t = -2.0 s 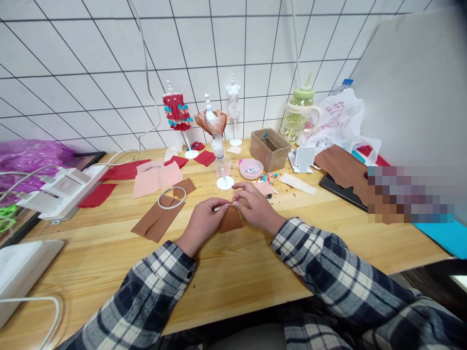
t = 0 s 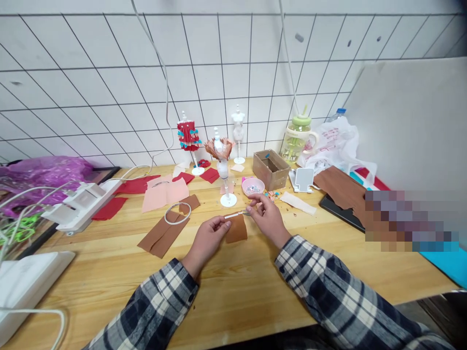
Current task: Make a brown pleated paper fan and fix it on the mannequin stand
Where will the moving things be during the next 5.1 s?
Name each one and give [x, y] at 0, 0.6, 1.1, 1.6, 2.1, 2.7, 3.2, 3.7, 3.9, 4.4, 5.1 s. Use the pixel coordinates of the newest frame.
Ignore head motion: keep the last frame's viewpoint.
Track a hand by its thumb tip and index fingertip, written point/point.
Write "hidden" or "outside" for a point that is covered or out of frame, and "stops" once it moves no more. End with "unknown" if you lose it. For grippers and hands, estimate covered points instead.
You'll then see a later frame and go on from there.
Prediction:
left hand: [234, 222]/[231, 228] [236, 222]/[241, 227] [234, 225]/[239, 230] [238, 222]/[243, 226] [235, 220]/[238, 228] [235, 221]/[234, 231] [239, 220]/[241, 229] [236, 221]/[238, 232] [237, 222]/[241, 232] [241, 224]/[246, 233] [241, 217]/[242, 219]
right hand: [247, 209]/[246, 201] [238, 219]/[236, 218] [238, 221]/[237, 221] [242, 217]/[240, 218] [239, 218]/[236, 218] [239, 219]/[236, 218] [241, 218]/[238, 218] [240, 220]/[237, 220] [240, 221]/[237, 221] [245, 222]/[243, 222] [244, 214]/[243, 215]

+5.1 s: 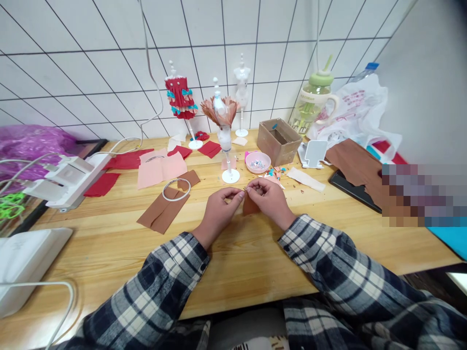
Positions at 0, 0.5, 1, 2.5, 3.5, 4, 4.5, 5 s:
small brown paper piece: [250, 204] [247, 204] [247, 207] [249, 206] [245, 208] [239, 206] [247, 205] [245, 205]
right hand: [247, 190]/[246, 191] [245, 192]/[243, 192] [245, 195]/[244, 194] [246, 194]/[245, 194] [242, 192]/[242, 194] [242, 197]/[235, 192] [242, 193]/[239, 192] [241, 190]/[241, 192]

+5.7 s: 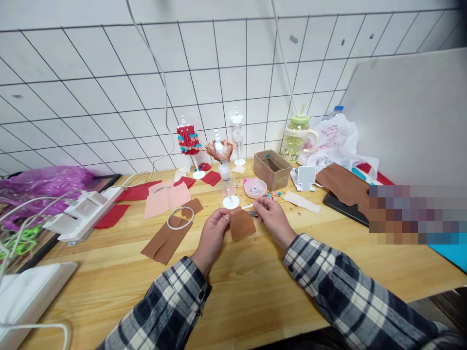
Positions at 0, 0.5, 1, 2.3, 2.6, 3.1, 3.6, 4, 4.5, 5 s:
thin white tape strip: [247, 206] [282, 159] [279, 160] hidden hidden hidden hidden hidden hidden hidden
left hand: [231, 215]/[231, 217] [229, 218]/[228, 222] [226, 217]/[225, 221] [236, 223]/[235, 226] [236, 228]/[237, 225] [237, 226]/[236, 229] [236, 226]/[237, 227] [237, 226]/[238, 226] [237, 228]/[239, 229] [237, 227]/[239, 230]
right hand: [252, 203]/[254, 207] [284, 161]/[283, 162] [282, 164]/[279, 163] [239, 221]/[239, 219] [240, 220]/[241, 223] [239, 221]/[241, 217] [241, 224]/[239, 225] [240, 224]/[240, 224] [244, 226]/[243, 227] [242, 228]/[241, 227]

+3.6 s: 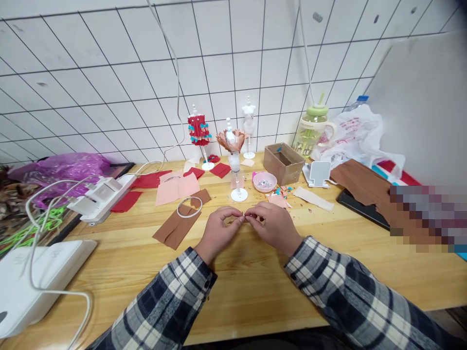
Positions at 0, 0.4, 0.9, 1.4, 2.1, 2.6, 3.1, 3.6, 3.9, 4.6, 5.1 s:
small brown paper piece: [246, 220] [245, 219] hidden hidden [253, 232] [249, 232] [243, 227] [250, 225] [249, 229] [252, 236] [252, 236]
left hand: [244, 218]/[244, 218] [245, 217]/[245, 217] [244, 220]/[246, 221] [245, 219]/[246, 221] [252, 223]/[253, 219] [253, 224]/[250, 219] [248, 221]/[242, 208] [243, 240]/[248, 238] [243, 243]/[244, 242] [243, 239]/[243, 243] [247, 245]/[251, 249]
right hand: [248, 216]/[246, 217] [248, 216]/[247, 216] [251, 219]/[251, 220] [249, 220]/[248, 219] [288, 173]/[287, 173] [274, 182]/[270, 180] [249, 223]/[245, 207] [254, 219]/[250, 202] [259, 213]/[258, 206] [287, 196]/[280, 192] [281, 207]/[279, 207]

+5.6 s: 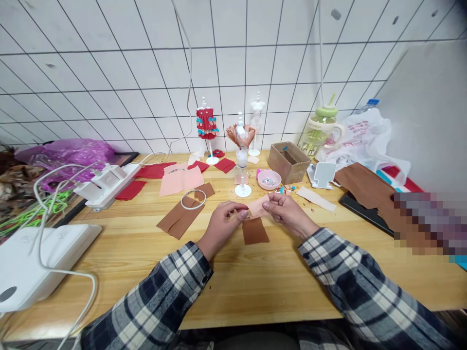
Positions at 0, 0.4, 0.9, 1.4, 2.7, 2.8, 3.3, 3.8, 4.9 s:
small pink paper piece: [258, 207] [251, 210] [250, 208] [250, 207] [251, 210] stops
left hand: [246, 211]/[246, 212] [246, 214]/[243, 218] [244, 211]/[241, 214] [247, 214]/[243, 216] [246, 215]/[241, 215] [245, 214]/[241, 210] [247, 218]/[242, 201] [245, 218]/[240, 203] [236, 219]/[246, 222]
right hand: [263, 204]/[264, 204] [254, 209]/[259, 207] [252, 211]/[258, 207] [253, 213]/[257, 206] [256, 215]/[256, 210] [255, 216]/[258, 212] [256, 217]/[254, 206] [260, 210]/[260, 202] [254, 215]/[256, 210]

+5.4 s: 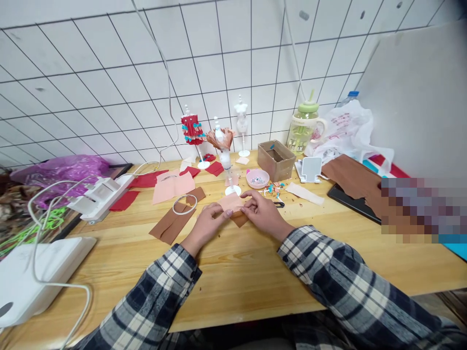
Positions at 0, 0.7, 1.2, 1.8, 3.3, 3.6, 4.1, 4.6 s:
left hand: [232, 211]/[232, 218] [233, 212]/[237, 208] [232, 213]/[234, 213] [218, 206]/[219, 198] [233, 230]/[238, 216] [235, 230]/[237, 216] [235, 231]/[237, 216] [239, 229]/[238, 214]
right hand: [243, 209]/[241, 198] [236, 211]/[238, 212] [241, 210]/[242, 214] [281, 187]/[278, 188] [286, 214]/[285, 215] [292, 189]/[291, 193] [292, 213]/[290, 211] [280, 191]/[281, 194]

